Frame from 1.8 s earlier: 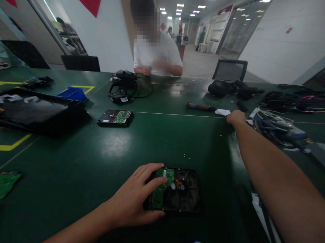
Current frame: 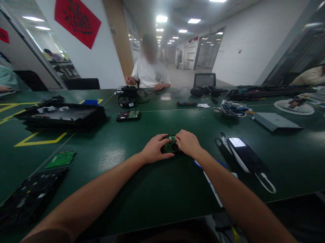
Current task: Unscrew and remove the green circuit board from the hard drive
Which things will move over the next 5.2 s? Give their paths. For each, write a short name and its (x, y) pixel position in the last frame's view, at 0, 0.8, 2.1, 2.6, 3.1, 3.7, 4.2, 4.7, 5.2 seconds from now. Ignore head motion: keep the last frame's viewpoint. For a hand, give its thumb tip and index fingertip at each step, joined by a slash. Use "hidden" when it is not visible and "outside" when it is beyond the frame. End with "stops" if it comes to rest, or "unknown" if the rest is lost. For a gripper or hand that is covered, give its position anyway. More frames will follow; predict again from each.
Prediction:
yellow and black screwdriver: hidden hidden (192, 123) (183, 124) (183, 124) (181, 124) (181, 123) stops
right hand: (176, 137)/(176, 139) (176, 139)/(174, 140) (188, 124)/(189, 117) (181, 125)/(186, 111) (181, 126)/(185, 113) (181, 127)/(183, 112) (181, 126)/(185, 111) (180, 123)/(180, 112) (180, 122)/(182, 112)

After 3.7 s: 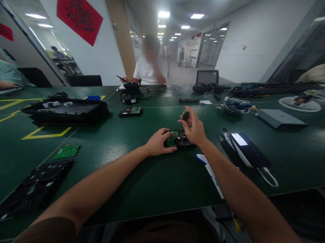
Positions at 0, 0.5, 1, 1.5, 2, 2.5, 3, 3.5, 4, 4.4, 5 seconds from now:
left hand: (176, 150)/(176, 135) (176, 150)/(176, 135) (175, 149)/(175, 135) (175, 148)/(174, 135) (174, 148)/(173, 135) (168, 139)/(172, 134) stops

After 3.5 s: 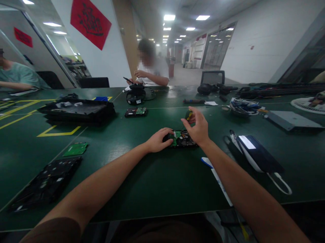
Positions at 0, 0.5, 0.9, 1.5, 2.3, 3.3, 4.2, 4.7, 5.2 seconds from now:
left hand: (172, 141)/(175, 135) (173, 141)/(175, 134) (172, 141)/(175, 134) (173, 141)/(175, 134) (173, 141)/(175, 134) (176, 148)/(176, 135) unknown

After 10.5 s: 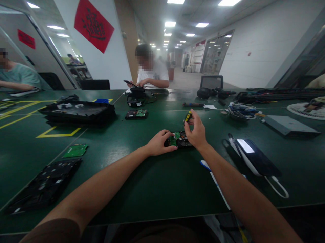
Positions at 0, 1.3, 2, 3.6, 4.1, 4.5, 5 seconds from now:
yellow and black screwdriver: (187, 120) (187, 121) (187, 120) hidden (202, 136) (181, 140) (171, 128)
left hand: (176, 149)/(176, 135) (176, 149)/(176, 135) (176, 149)/(176, 135) (177, 148)/(177, 135) (177, 148)/(177, 135) (175, 139)/(177, 125) (169, 130)/(168, 125)

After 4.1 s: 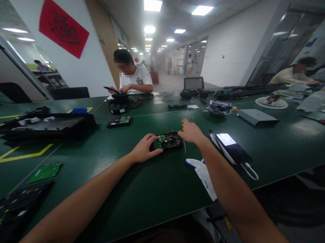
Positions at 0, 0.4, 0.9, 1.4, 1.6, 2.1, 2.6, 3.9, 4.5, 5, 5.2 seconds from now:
yellow and black screwdriver: (183, 135) (163, 142) (153, 131) (154, 131) (153, 131) (153, 131) (153, 131) (173, 120) (170, 122) (172, 118) (172, 118)
left hand: (161, 151)/(161, 138) (157, 142)/(158, 128) (151, 134)/(150, 129) (151, 135)/(151, 130) (151, 135)/(151, 131) (151, 135)/(151, 131) (152, 135)/(151, 132) (161, 154)/(160, 136) stops
right hand: (181, 131)/(183, 123) (156, 141)/(156, 137) (223, 146)/(235, 148) (224, 147)/(233, 150) (237, 146)/(235, 148) (241, 157)/(235, 149) (246, 137)/(247, 133) (171, 124)/(173, 117) (172, 125)/(172, 117) (170, 121)/(173, 108) (169, 120)/(173, 109)

